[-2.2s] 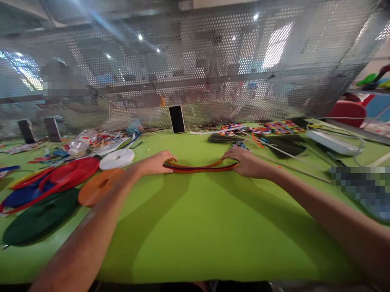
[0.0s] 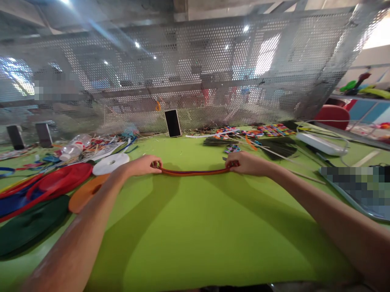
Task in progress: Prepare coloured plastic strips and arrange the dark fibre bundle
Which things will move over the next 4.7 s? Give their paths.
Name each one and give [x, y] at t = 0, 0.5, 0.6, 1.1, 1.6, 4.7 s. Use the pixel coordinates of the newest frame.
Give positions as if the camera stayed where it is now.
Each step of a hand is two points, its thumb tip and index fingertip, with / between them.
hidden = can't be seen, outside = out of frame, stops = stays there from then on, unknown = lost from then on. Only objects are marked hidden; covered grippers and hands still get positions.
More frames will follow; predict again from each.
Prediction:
left hand: [162, 171]/[161, 170] [162, 169]/[159, 171] [162, 169]/[159, 170] [165, 168]/[160, 171] [162, 164]/[157, 169] [209, 190]/[220, 196]
right hand: [231, 169]/[226, 171] [234, 166]/[229, 168] [235, 166]/[230, 169] [235, 166]/[230, 169] [234, 167]/[231, 169] [236, 133]/[230, 131]

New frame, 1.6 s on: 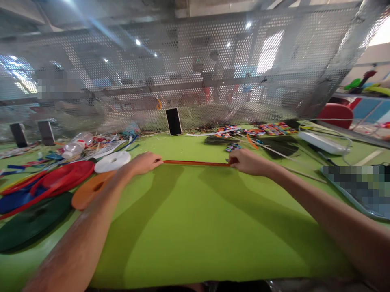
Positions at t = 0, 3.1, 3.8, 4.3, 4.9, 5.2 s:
white plastic strip: [200, 135] [201, 136] [180, 147] [197, 150] [204, 156] [199, 163]
left hand: [163, 162]/[158, 167] [209, 188]/[220, 193] [197, 153]/[199, 150] [178, 146]/[176, 156] [158, 157]/[165, 150] [157, 157]/[165, 149]
right hand: [234, 165]/[231, 168] [237, 132]/[231, 129] [212, 143]/[210, 143] [228, 149]/[224, 151] [225, 153]/[221, 155] [224, 156]/[218, 160]

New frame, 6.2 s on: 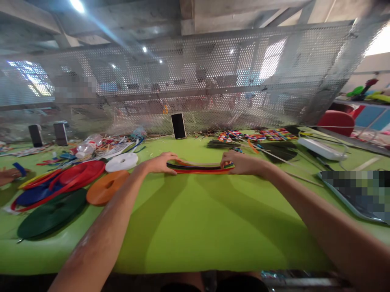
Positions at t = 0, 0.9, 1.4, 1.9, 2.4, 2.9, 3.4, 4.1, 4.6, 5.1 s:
bundle of coloured plastic strips: [200, 170] [201, 167] [199, 169] [199, 169] [199, 167] [199, 165] [199, 163] stops
left hand: [177, 173]/[181, 161] [181, 170]/[181, 155] [173, 169]/[173, 163] [171, 169]/[168, 166] [171, 168]/[167, 168] [170, 166]/[168, 167] [171, 165]/[167, 165] [172, 166]/[169, 165] [171, 163]/[168, 164] [175, 169]/[174, 165]
right hand: [229, 169]/[223, 169] [231, 166]/[220, 163] [230, 165]/[223, 167] [232, 167]/[227, 169] [232, 166]/[227, 168] [232, 166]/[227, 168] [232, 164]/[228, 165] [233, 164]/[226, 165] [230, 160]/[226, 162] [227, 161]/[225, 164]

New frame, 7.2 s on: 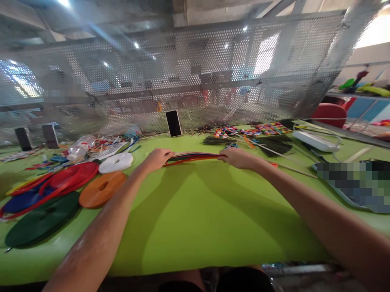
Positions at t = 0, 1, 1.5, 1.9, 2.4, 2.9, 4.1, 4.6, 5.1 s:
bundle of coloured plastic strips: [194, 156] [195, 156] [198, 156] [201, 161] [202, 161] [201, 164] [198, 153] [204, 167] [206, 174]
left hand: [174, 153]/[170, 160] [180, 165]/[172, 167] [178, 160]/[173, 167] [190, 163]/[186, 168] [193, 163]/[188, 167] [198, 164]/[196, 169] [203, 151]/[210, 149] [204, 157]/[215, 158] [205, 156]/[214, 155]
right hand: [219, 157]/[222, 161] [220, 154]/[222, 158] [220, 158]/[223, 159] [211, 166]/[211, 161] [212, 162]/[211, 164] [204, 166]/[204, 168] [199, 156]/[203, 168] [200, 166]/[197, 171] [197, 172]/[193, 177]

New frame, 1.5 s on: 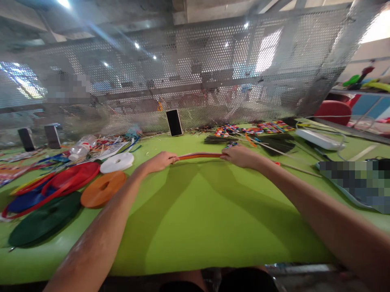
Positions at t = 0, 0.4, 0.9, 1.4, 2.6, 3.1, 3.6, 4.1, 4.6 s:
bundle of coloured plastic strips: [199, 156] [202, 160] [203, 160] [201, 163] [198, 152] [204, 167] [206, 174] [206, 176] [205, 171]
left hand: [178, 159]/[173, 166] [190, 163]/[187, 167] [194, 163]/[188, 167] [199, 164]/[196, 168] [204, 151]/[211, 148] [204, 156]/[215, 158] [206, 155]/[214, 155] [207, 161]/[218, 159] [198, 160]/[201, 162]
right hand: [221, 157]/[224, 158] [212, 165]/[212, 161] [213, 161]/[212, 163] [204, 165]/[205, 167] [200, 156]/[204, 167] [200, 165]/[198, 171] [197, 171]/[193, 177] [198, 173]/[193, 179] [194, 176]/[198, 179]

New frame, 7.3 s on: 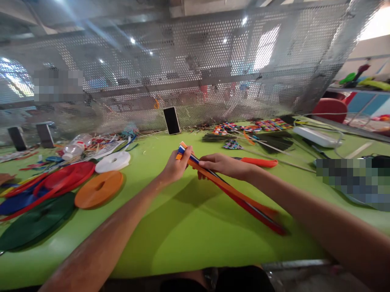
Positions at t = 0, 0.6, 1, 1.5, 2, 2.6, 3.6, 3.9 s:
bundle of coloured plastic strips: [225, 187] [230, 196] [226, 200] [195, 164] [197, 168] [197, 170] [204, 176] [206, 176]
left hand: [194, 148]/[190, 160] [198, 153]/[190, 166] [202, 161]/[193, 173] [176, 139]/[171, 151] [198, 160]/[190, 173] [203, 168]/[193, 174] [211, 171]/[201, 186] [209, 168]/[200, 182]
right hand: [196, 166]/[196, 172] [196, 174]/[198, 179] [194, 174]/[195, 178] [194, 167]/[199, 175] [193, 171]/[199, 179] [194, 180]/[202, 184] [207, 189]/[211, 191] [207, 184]/[211, 189]

